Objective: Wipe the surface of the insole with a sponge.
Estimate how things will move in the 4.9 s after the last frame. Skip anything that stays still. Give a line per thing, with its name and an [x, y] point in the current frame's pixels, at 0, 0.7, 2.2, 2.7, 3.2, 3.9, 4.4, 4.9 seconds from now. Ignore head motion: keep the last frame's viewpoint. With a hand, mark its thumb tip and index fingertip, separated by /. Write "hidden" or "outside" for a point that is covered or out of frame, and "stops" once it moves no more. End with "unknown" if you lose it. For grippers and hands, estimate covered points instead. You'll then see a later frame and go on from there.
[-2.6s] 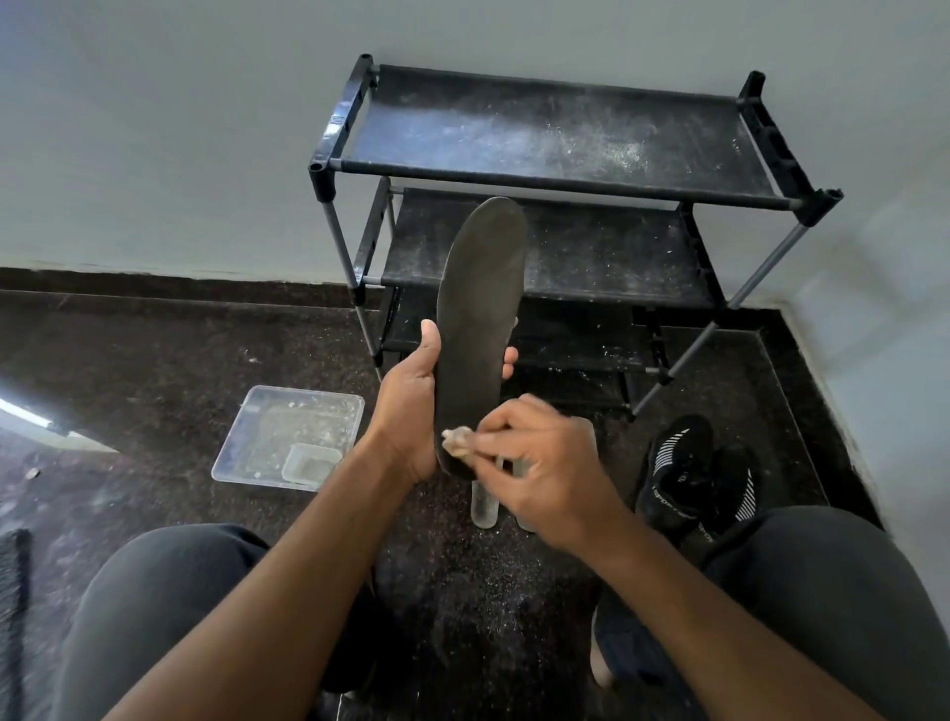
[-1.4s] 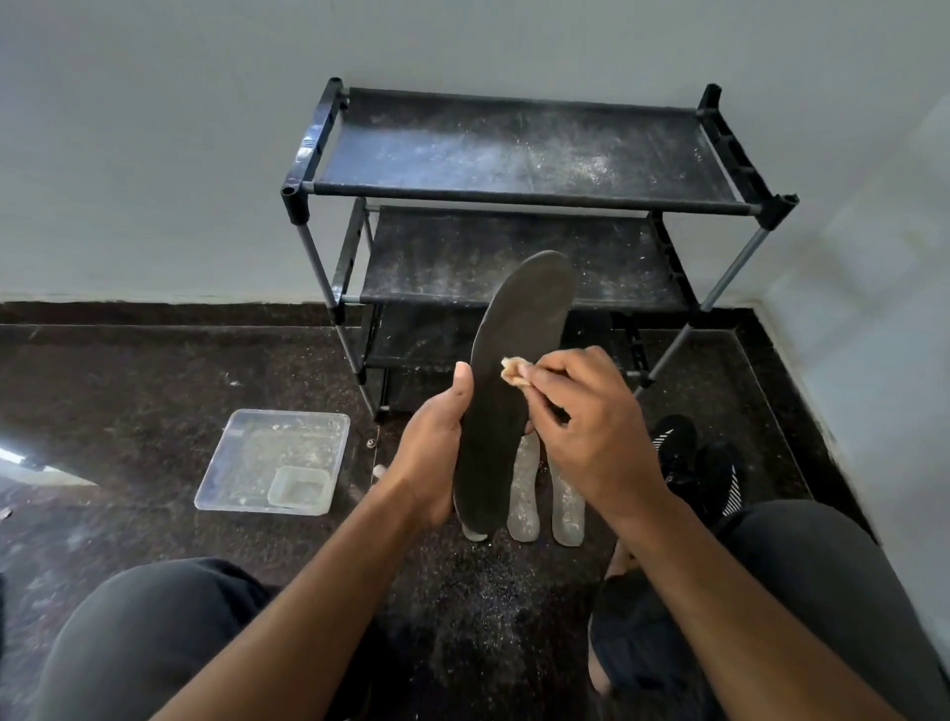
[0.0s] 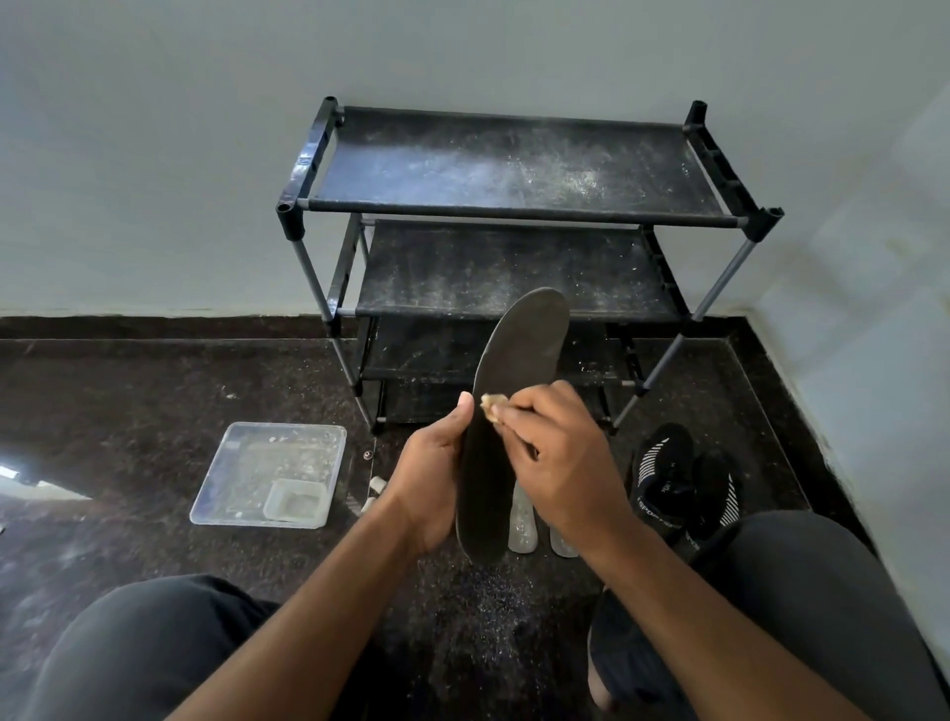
dark insole: [497, 422] [503, 442] [482, 424] [485, 426] [485, 431] [499, 436] [504, 459] [512, 466]
small beige sponge: [493, 406] [500, 403] [497, 429] [510, 421] [500, 432] [551, 381] [549, 366] [576, 354]
left hand: [473, 397]/[523, 417] [490, 412]/[538, 430] [462, 395]/[512, 414] [462, 393]/[519, 421] [465, 398]/[511, 419] [476, 400]/[532, 431] [492, 414]/[537, 455] [502, 420]/[540, 450]
right hand: [502, 413]/[499, 406] [514, 407]/[510, 403] [510, 431]/[502, 423] [524, 422]/[516, 418] [510, 433]/[505, 430] [568, 385]/[570, 374] [555, 376]/[555, 373] [585, 370]/[586, 357]

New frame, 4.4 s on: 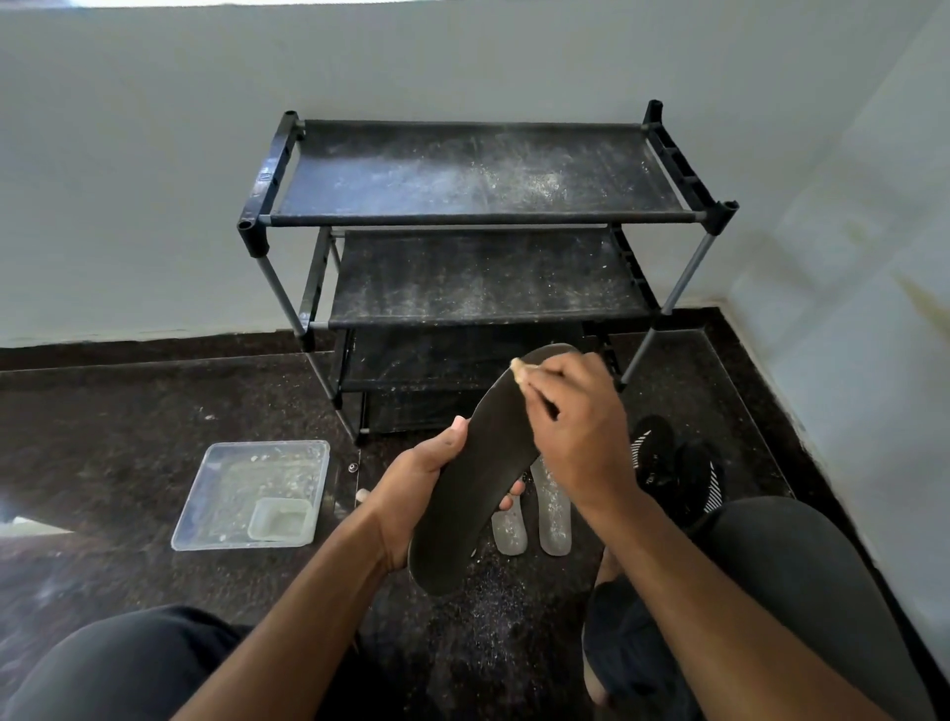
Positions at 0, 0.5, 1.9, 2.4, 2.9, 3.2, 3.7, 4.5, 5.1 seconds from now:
dark insole: [479, 464] [488, 470] [470, 415] [456, 422] [424, 406] [430, 412] [425, 417] [433, 432] [425, 478]
small beige sponge: [518, 369] [545, 355] [440, 443] [409, 486] [400, 504] [448, 429] [426, 482] [501, 446] [465, 486]
left hand: [465, 419]/[513, 458] [475, 425]/[516, 453] [449, 405]/[477, 438] [438, 402]/[492, 437] [403, 381]/[475, 397] [412, 386]/[476, 407] [395, 387]/[462, 412] [403, 411]/[457, 427] [403, 476]/[420, 477]
right hand: [524, 378]/[525, 375] [554, 370]/[554, 358] [454, 452]/[443, 439] [430, 484]/[412, 475] [414, 502]/[409, 500] [465, 435]/[462, 424] [426, 487]/[433, 504] [503, 417]/[485, 423] [446, 467]/[459, 473]

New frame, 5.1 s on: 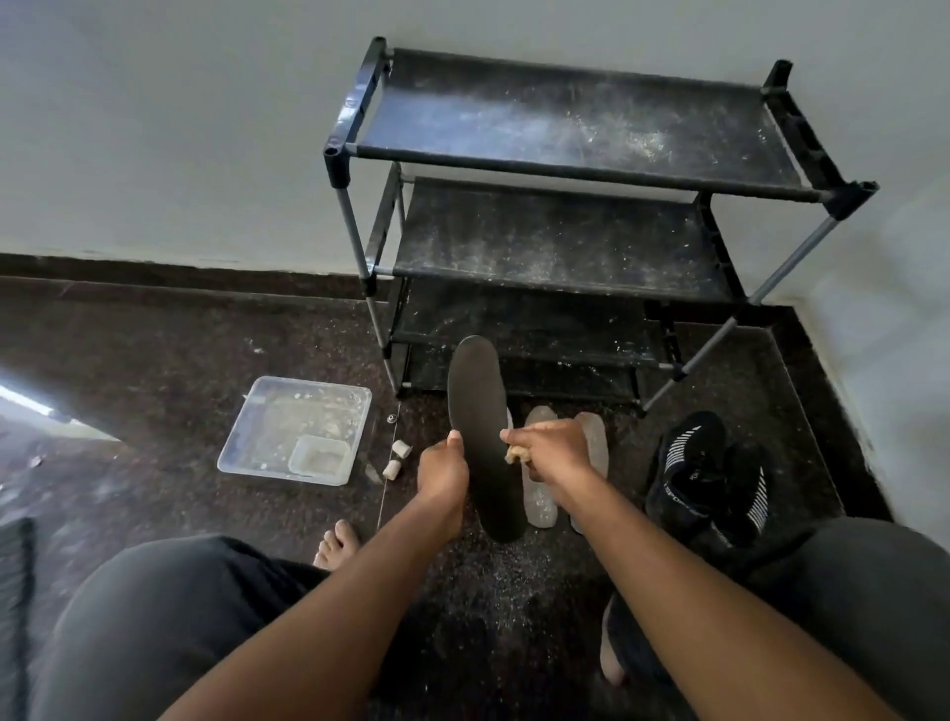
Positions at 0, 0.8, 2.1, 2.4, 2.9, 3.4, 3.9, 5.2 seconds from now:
dark insole: [485, 439] [439, 429] [442, 506] stops
dusty grey insole: [532, 514] [532, 514] [493, 363] [582, 273] [564, 450] [471, 361] [488, 367] [517, 372]
small beige sponge: [517, 453] [451, 470] [516, 449] [533, 412] [595, 394] [563, 367] [534, 384] [516, 411]
left hand: [456, 434]/[471, 438] [431, 466]/[431, 465] [471, 436]/[479, 437] [481, 378]/[498, 403] [465, 347]/[554, 379] [452, 319]/[522, 343] [460, 321]/[534, 346] [469, 322]/[559, 351]
right hand: [499, 432]/[512, 440] [448, 456]/[458, 461] [513, 445]/[515, 446] [529, 407]/[522, 406] [567, 368]/[572, 380] [560, 369]/[565, 346] [531, 405]/[526, 381] [530, 422]/[524, 404]

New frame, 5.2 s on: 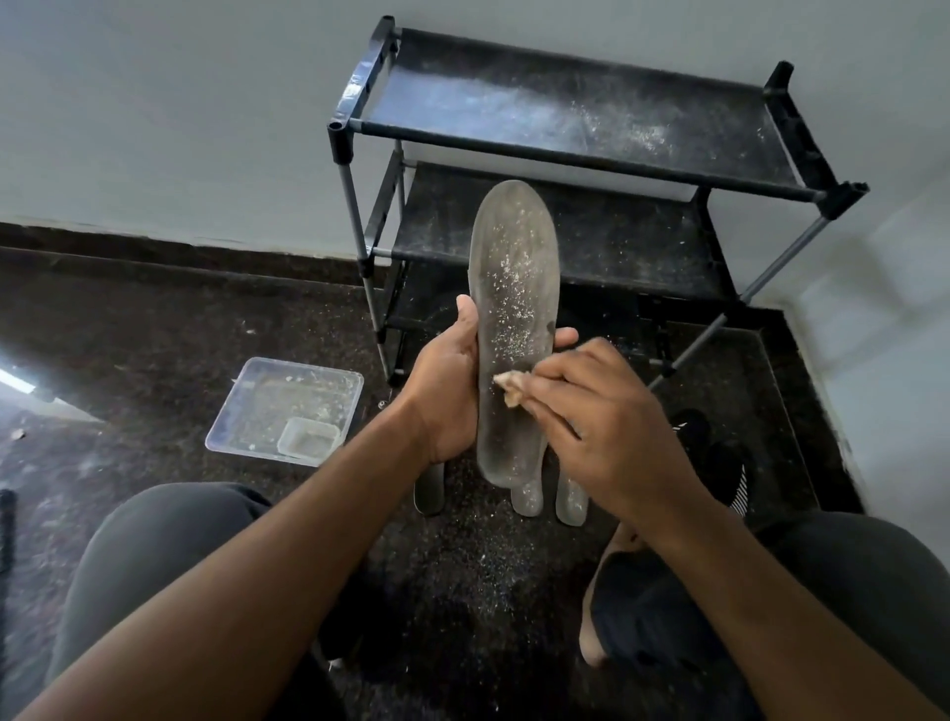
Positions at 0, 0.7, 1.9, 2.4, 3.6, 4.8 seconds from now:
dusty grey insole: [514, 333] [501, 318] [480, 329] [478, 330] [469, 324] [466, 317]
small beige sponge: [509, 387] [470, 373] [486, 472] [482, 406] [472, 455] [483, 444]
left hand: [466, 300]/[553, 333] [461, 294]/[545, 324] [442, 300]/[520, 326] [438, 304]/[520, 332] [431, 298]/[514, 323] [425, 294]/[511, 307]
right hand: [522, 398]/[518, 380] [480, 382]/[481, 386] [485, 468]/[486, 481] [488, 414]/[491, 423] [475, 453]/[474, 459] [490, 443]/[486, 449]

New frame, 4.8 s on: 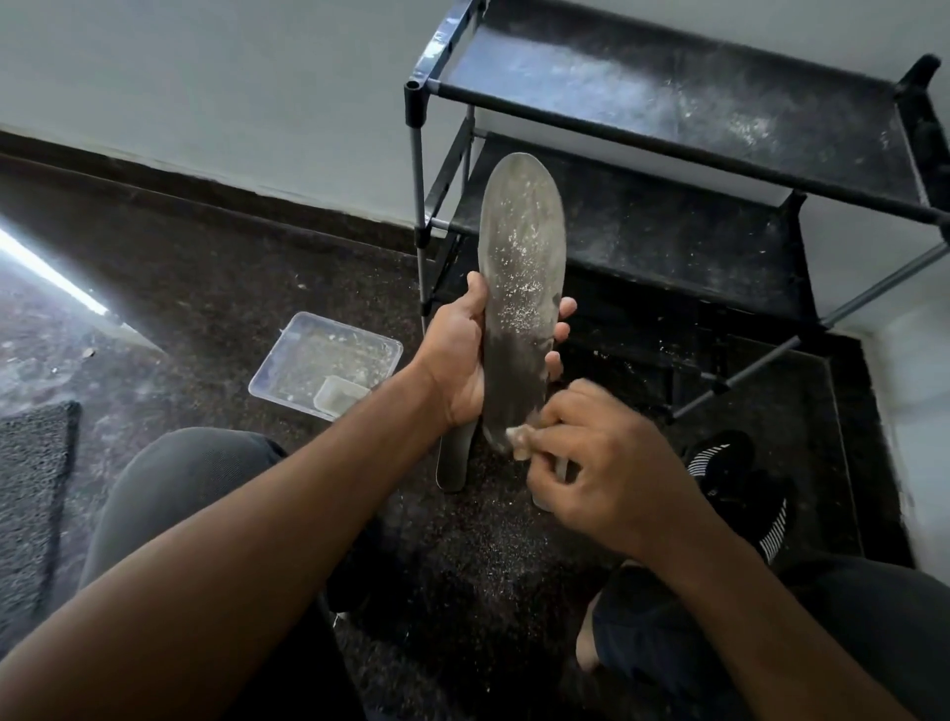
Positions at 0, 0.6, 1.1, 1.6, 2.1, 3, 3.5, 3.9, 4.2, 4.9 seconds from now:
dusty grey insole: [520, 305] [527, 294] [558, 359] [568, 353] [568, 371] [564, 348] [561, 363] [558, 370] [564, 347] [556, 342]
small beige sponge: [520, 440] [508, 446] [542, 430] [565, 393] [592, 343] [534, 406] [575, 327] [562, 344] [550, 355] [509, 397]
left hand: [481, 275]/[569, 300] [486, 268]/[573, 298] [526, 294]/[592, 353] [536, 298]/[591, 352] [549, 310]/[598, 362] [532, 308]/[587, 353] [539, 313]/[598, 351] [549, 326]/[603, 364] [538, 314]/[597, 353] [526, 306]/[586, 353]
right hand: [527, 441]/[521, 445] [509, 450]/[516, 460] [544, 429]/[533, 434] [576, 397]/[567, 394] [598, 353]/[595, 348] [545, 401]/[547, 413] [579, 341]/[577, 337] [569, 348]/[565, 343] [561, 362]/[555, 355] [518, 402]/[511, 403]

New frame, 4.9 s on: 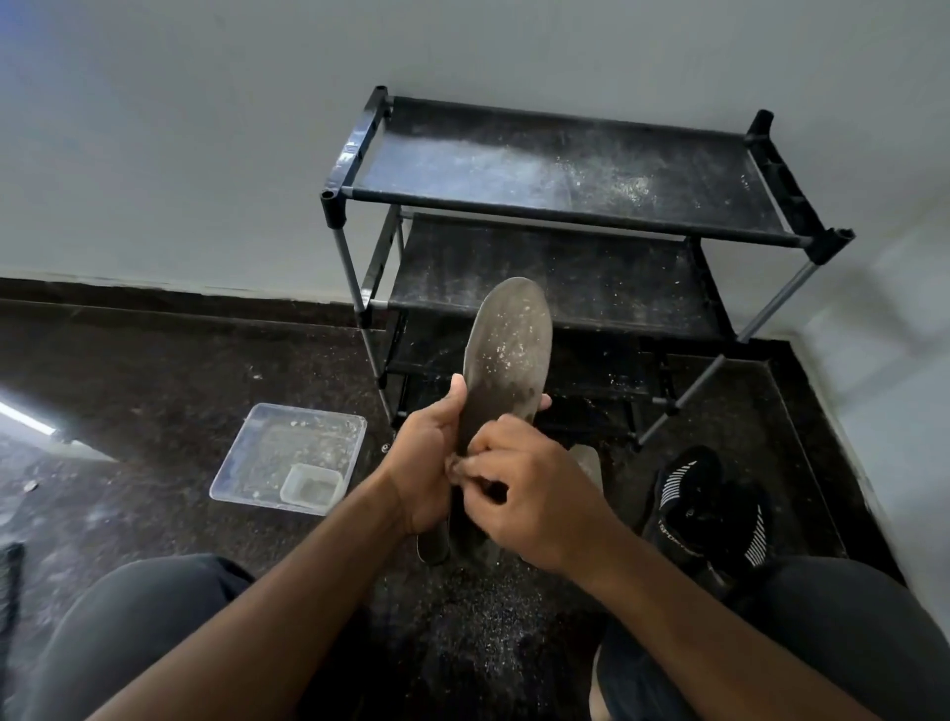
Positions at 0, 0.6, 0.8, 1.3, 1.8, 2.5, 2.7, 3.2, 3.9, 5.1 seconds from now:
dusty grey insole: [496, 404] [477, 401] [481, 399] [467, 391] [450, 376] [443, 368] [441, 371] [441, 367] [449, 373] [498, 414]
small beige sponge: [454, 468] [490, 424] [471, 437] [471, 500] [464, 453] [459, 468] [454, 495] [468, 464] [446, 457] [516, 388]
left hand: [460, 376]/[526, 409] [443, 359]/[511, 395] [447, 360]/[513, 395] [433, 351]/[512, 383] [413, 344]/[492, 362] [407, 345]/[483, 355] [402, 346]/[477, 356] [407, 344]/[483, 353] [414, 348]/[489, 360] [471, 375]/[518, 402]
right hand: [463, 472]/[458, 474] [499, 439]/[490, 426] [474, 444]/[471, 449] [474, 500]/[471, 506] [469, 468]/[462, 462] [465, 485]/[458, 476] [467, 491]/[458, 485] [474, 475]/[467, 468] [450, 469]/[443, 452] [526, 398]/[519, 387]

